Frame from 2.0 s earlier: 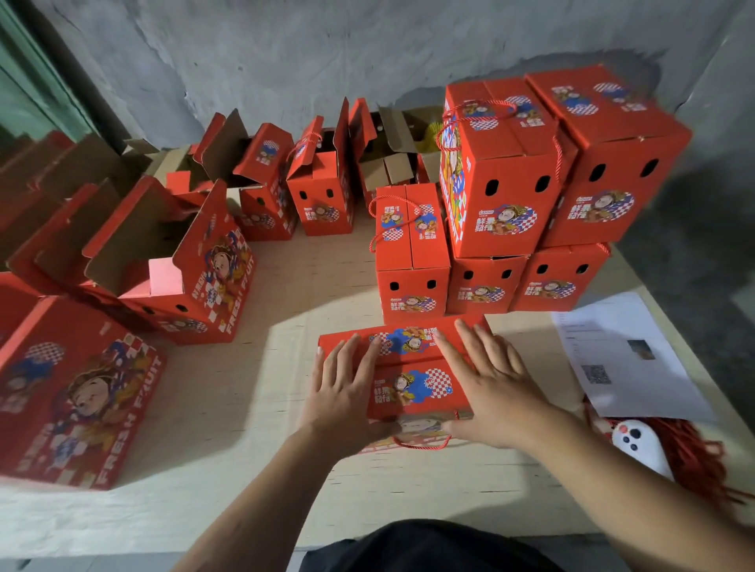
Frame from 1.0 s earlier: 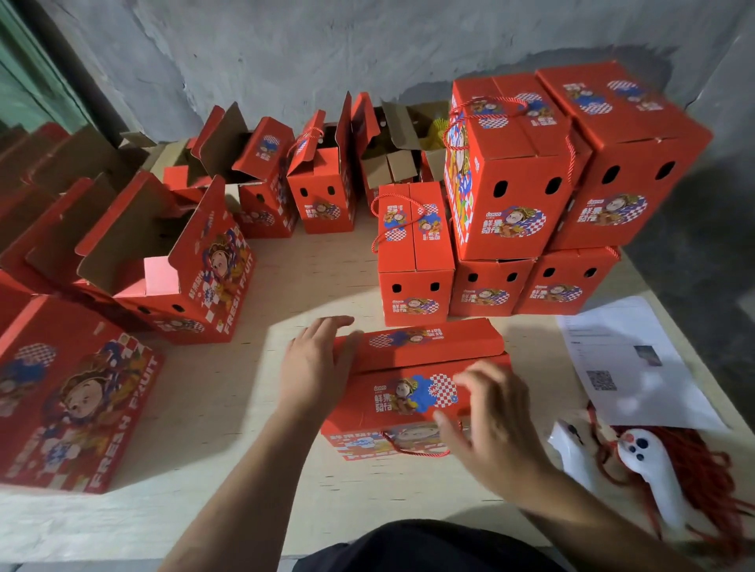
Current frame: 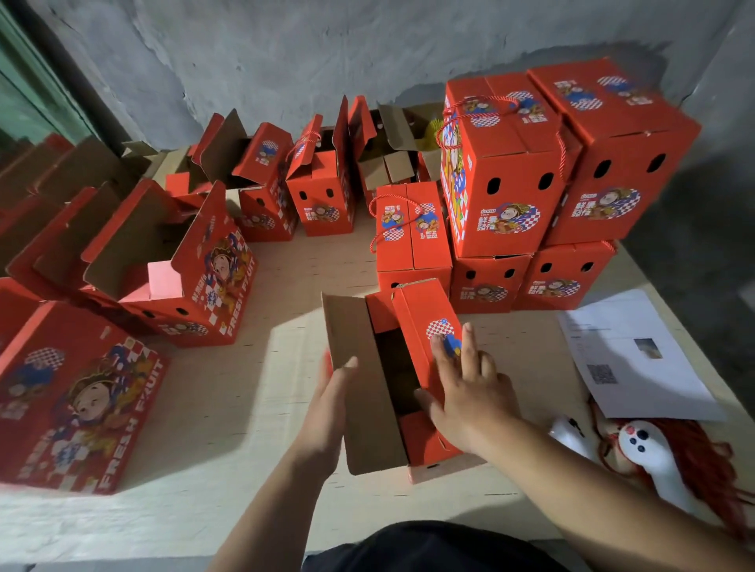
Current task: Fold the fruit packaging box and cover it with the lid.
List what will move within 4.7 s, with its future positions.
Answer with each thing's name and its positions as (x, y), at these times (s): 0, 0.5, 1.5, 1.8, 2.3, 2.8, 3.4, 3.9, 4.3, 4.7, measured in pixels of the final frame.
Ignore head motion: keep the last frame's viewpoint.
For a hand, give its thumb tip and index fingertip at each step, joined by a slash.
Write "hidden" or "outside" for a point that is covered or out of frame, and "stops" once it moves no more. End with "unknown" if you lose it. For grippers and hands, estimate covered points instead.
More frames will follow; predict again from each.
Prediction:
red fruit gift box with rope handles: (410, 383) (444, 398) (449, 402) (448, 404) (447, 407) (448, 403) stops
left hand: (356, 357)/(358, 337) (390, 419)/(410, 339) (416, 446)/(396, 373) (416, 446)/(395, 377) (417, 450)/(394, 386) (419, 442)/(400, 365) (421, 442)/(395, 374) (421, 437)/(399, 373) (421, 441)/(403, 362) (424, 438)/(409, 347)
right hand: (418, 386)/(440, 330) (496, 386)/(457, 329) (448, 416)/(471, 384) (445, 409)/(471, 383) (434, 408)/(464, 379) (436, 393)/(449, 343) (472, 380)/(440, 339) (483, 373)/(434, 324) (462, 379)/(450, 338) (463, 400)/(471, 358)

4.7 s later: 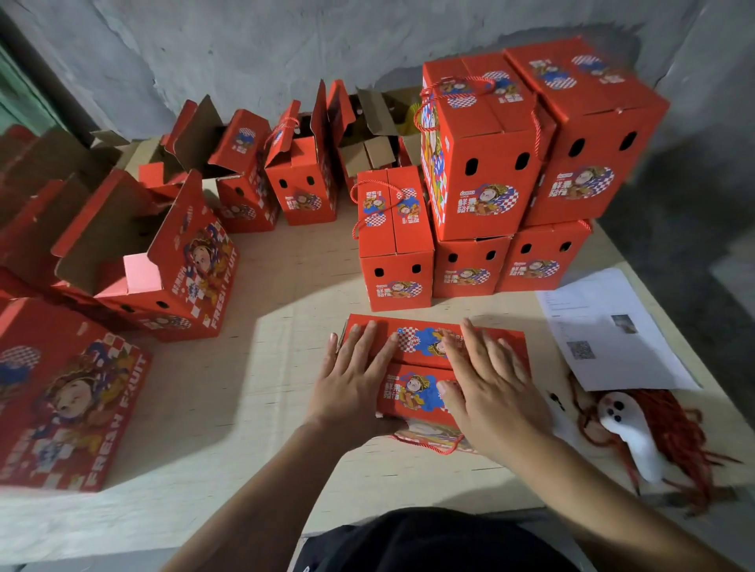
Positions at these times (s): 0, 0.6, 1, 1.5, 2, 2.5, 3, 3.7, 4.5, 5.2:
red fruit gift box with rope handles: (432, 380) (432, 384) (435, 384) (434, 381) (463, 377) (451, 381) (435, 389) (439, 391) (435, 395) (428, 394)
left hand: (410, 418)/(392, 330) (364, 343)/(349, 323) (359, 330)/(347, 315) (403, 359)/(385, 314) (406, 369)/(418, 379) (386, 341)/(406, 325) (383, 419)/(402, 341) (389, 425)/(387, 355) (388, 436)/(382, 368) (393, 440)/(393, 338)
right hand: (446, 379)/(454, 338) (465, 417)/(489, 384) (468, 439)/(487, 369) (474, 418)/(490, 367) (474, 379)/(503, 329) (457, 397)/(456, 337) (473, 346)/(426, 323) (460, 345)/(439, 327) (452, 383)/(431, 323) (456, 381)/(437, 336)

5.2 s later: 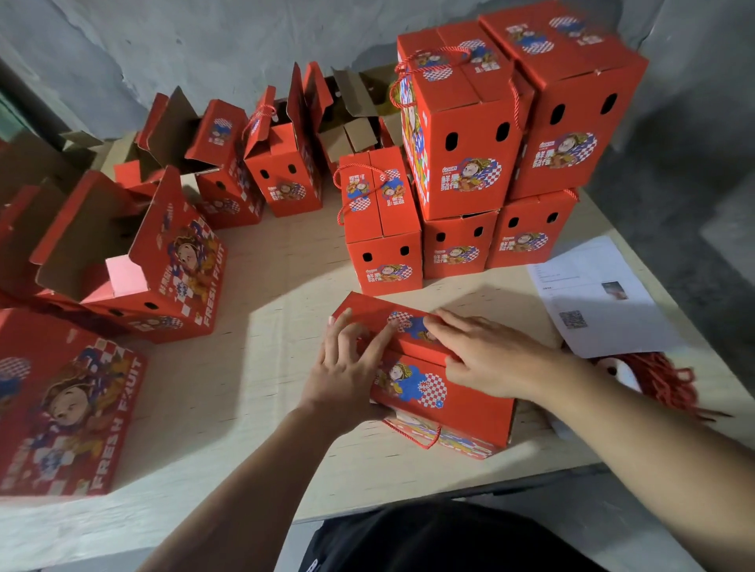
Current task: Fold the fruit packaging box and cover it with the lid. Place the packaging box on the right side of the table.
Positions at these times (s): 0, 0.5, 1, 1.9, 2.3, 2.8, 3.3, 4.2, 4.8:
red fruit gift box with rope handles: (422, 374) (426, 372) (420, 372) (410, 364) (406, 368) (421, 344) (383, 348) (380, 163) (381, 146)
left hand: (391, 421)/(384, 321) (413, 396)/(393, 318) (373, 328)/(334, 293) (389, 332)/(371, 333) (366, 276)/(379, 317) (338, 308)/(346, 305) (340, 359)/(378, 369) (340, 151)/(346, 129) (334, 129)/(319, 110)
right hand: (448, 359)/(428, 316) (446, 367)/(434, 324) (419, 407)/(438, 337) (421, 367)/(426, 369) (405, 335)/(398, 311) (393, 203)/(374, 231) (312, 250)/(306, 280) (339, 127)/(357, 95) (353, 150)/(348, 100)

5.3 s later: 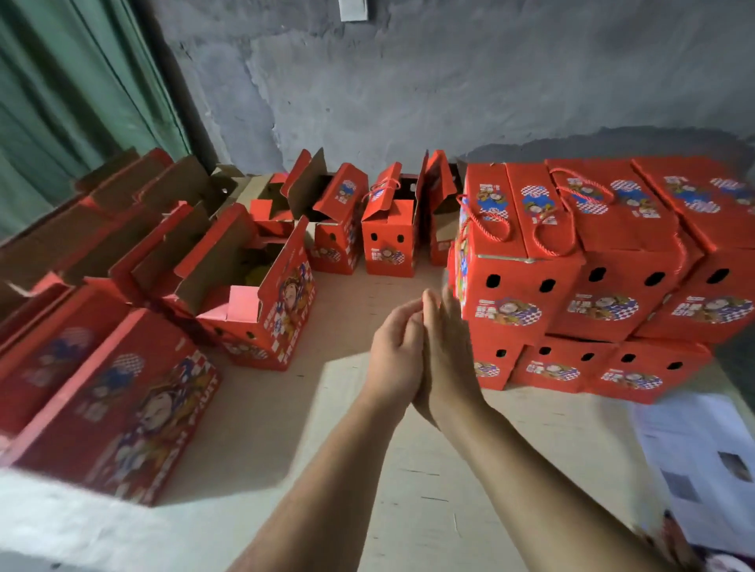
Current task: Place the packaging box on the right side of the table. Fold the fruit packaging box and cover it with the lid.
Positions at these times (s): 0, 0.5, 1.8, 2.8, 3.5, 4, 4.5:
red fruit gift box with rope handles: (251, 292) (251, 292) (288, 330) (385, 401) (409, 447) stops
left hand: (417, 316)/(433, 301) (205, 355)/(217, 335) (307, 400)/(308, 395) (286, 384)/(320, 397) (298, 418)/(327, 425) (302, 417)/(351, 411) (338, 422)/(310, 392)

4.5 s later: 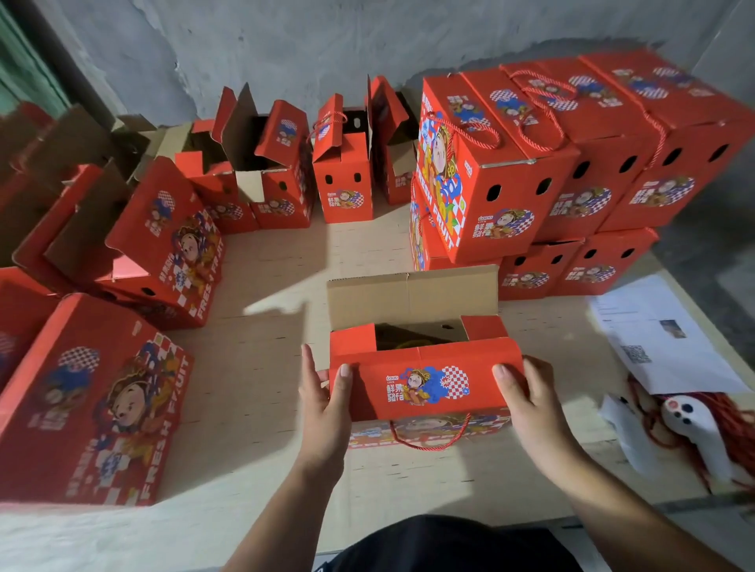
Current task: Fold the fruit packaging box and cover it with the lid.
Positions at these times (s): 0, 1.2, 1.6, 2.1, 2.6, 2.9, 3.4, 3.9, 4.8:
left hand: (350, 362)/(309, 342) (373, 370)/(364, 332) (390, 356)/(376, 319) (398, 364)/(378, 318) (402, 361)/(375, 321) (403, 361)/(371, 322) (412, 348)/(383, 319) (414, 346)/(385, 323) (375, 351)/(379, 320)
right hand: (496, 366)/(490, 366) (462, 356)/(474, 325) (457, 352)/(461, 310) (453, 357)/(468, 300) (441, 391)/(450, 362) (439, 392)/(444, 365) (440, 392)/(442, 358) (428, 396)/(443, 366) (440, 411)/(439, 361)

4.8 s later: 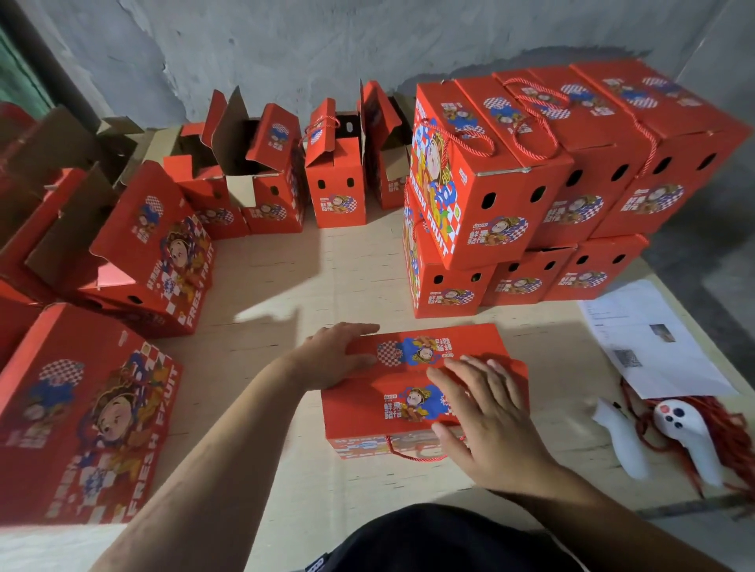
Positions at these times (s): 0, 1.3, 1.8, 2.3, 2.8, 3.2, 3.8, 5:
left hand: (370, 360)/(374, 327) (352, 349)/(347, 335) (390, 369)/(372, 335) (391, 370)/(371, 333) (401, 365)/(376, 328) (405, 367)/(375, 330) (401, 352)/(377, 331) (381, 377)/(368, 342)
right hand: (437, 421)/(435, 370) (457, 362)/(464, 326) (445, 368)/(455, 312) (445, 363)/(444, 311) (431, 411)/(439, 376) (418, 434)/(437, 370) (417, 432)/(431, 376) (450, 354)/(472, 331)

